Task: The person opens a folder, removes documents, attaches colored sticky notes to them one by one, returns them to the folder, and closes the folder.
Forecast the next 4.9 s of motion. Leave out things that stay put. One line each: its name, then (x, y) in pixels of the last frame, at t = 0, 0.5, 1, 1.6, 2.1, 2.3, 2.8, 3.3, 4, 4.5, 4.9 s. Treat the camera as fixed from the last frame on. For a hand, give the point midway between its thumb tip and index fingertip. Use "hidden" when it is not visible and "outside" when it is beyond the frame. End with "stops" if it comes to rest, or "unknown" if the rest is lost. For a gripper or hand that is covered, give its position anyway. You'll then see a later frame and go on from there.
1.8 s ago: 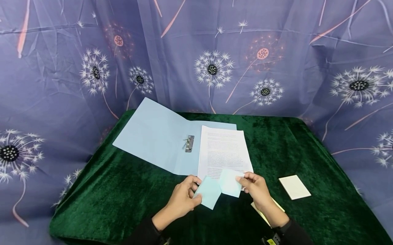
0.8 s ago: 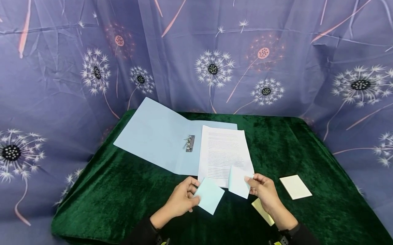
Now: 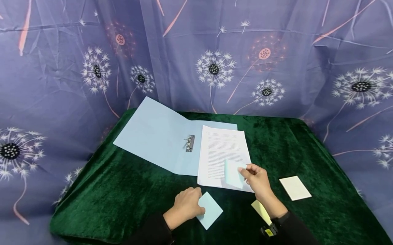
single blue sticky note: (235, 174) (225, 154) (224, 154) (224, 155) (224, 159) (224, 159) (224, 159) (223, 158) (222, 161) (226, 160) (227, 161)
left hand: (204, 206) (203, 206) (203, 205) (203, 205) (204, 203) (210, 193) (220, 177) stops
right hand: (243, 169) (232, 155) (227, 151) (225, 162) (224, 170) (225, 173) (225, 173) (223, 162) (222, 161) (231, 164) (235, 166)

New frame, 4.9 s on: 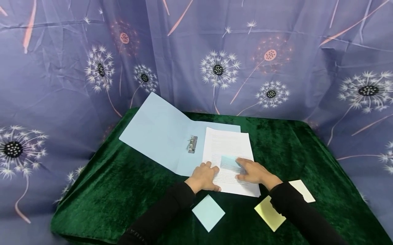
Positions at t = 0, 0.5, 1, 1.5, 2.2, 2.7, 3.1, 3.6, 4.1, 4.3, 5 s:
right hand: (238, 168) (223, 165) (222, 166) (234, 170) (242, 172) (252, 169) (267, 174) stops

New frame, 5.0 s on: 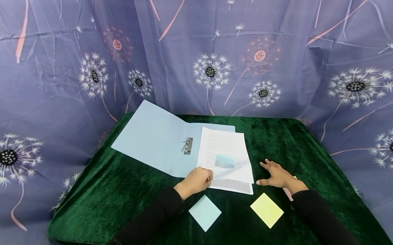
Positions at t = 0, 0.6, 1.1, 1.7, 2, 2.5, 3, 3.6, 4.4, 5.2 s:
printed top page of document: (224, 156) (211, 142) (186, 134) (179, 142) stops
yellow sticky note pad: (267, 210) (267, 210) (267, 210) (267, 210) (267, 210) (267, 210) (267, 210) (267, 210) (263, 208) (245, 179)
left hand: (213, 180) (197, 162) (175, 160) (167, 161) (165, 158) (193, 191) (189, 204) (189, 203) (189, 203) (209, 185)
right hand: (261, 174) (261, 174) (261, 174) (261, 173) (261, 173) (261, 173) (261, 173) (260, 186) (263, 205) (246, 183)

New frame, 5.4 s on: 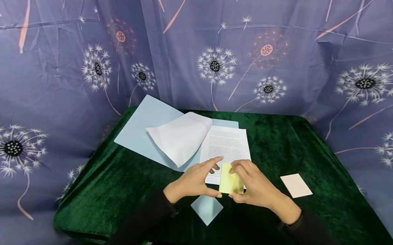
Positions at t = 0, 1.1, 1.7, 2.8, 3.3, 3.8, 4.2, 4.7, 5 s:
yellow sticky note pad: (232, 179) (223, 184) (219, 182) (217, 183) (216, 184) (216, 184) (216, 185) (214, 184) (212, 183)
single yellow sticky note: hidden hidden (230, 181) (230, 178) (232, 178) (233, 177) (234, 177) stops
left hand: (224, 177) (225, 186) (223, 179) (214, 181) (213, 182) (213, 182) (213, 182) (209, 182) (207, 181)
right hand: (234, 184) (227, 178) (231, 180) (239, 176) (239, 175) (242, 174) (244, 173) stops

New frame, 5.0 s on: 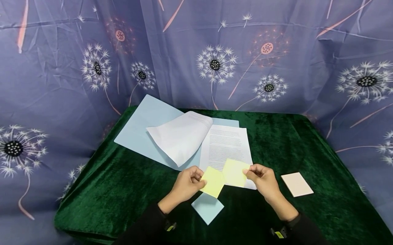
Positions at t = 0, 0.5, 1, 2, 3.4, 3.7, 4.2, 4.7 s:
yellow sticky note pad: (212, 182) (207, 182) (198, 183) (177, 194) (184, 195) stops
single yellow sticky note: (236, 174) (241, 169) (244, 167) (245, 162) (224, 146) (221, 151) (224, 155) (225, 156)
left hand: (207, 181) (203, 181) (193, 180) (173, 189) (210, 180) stops
right hand: (247, 172) (252, 168) (254, 165) (254, 161) (231, 148) (228, 153) (226, 164) (218, 158)

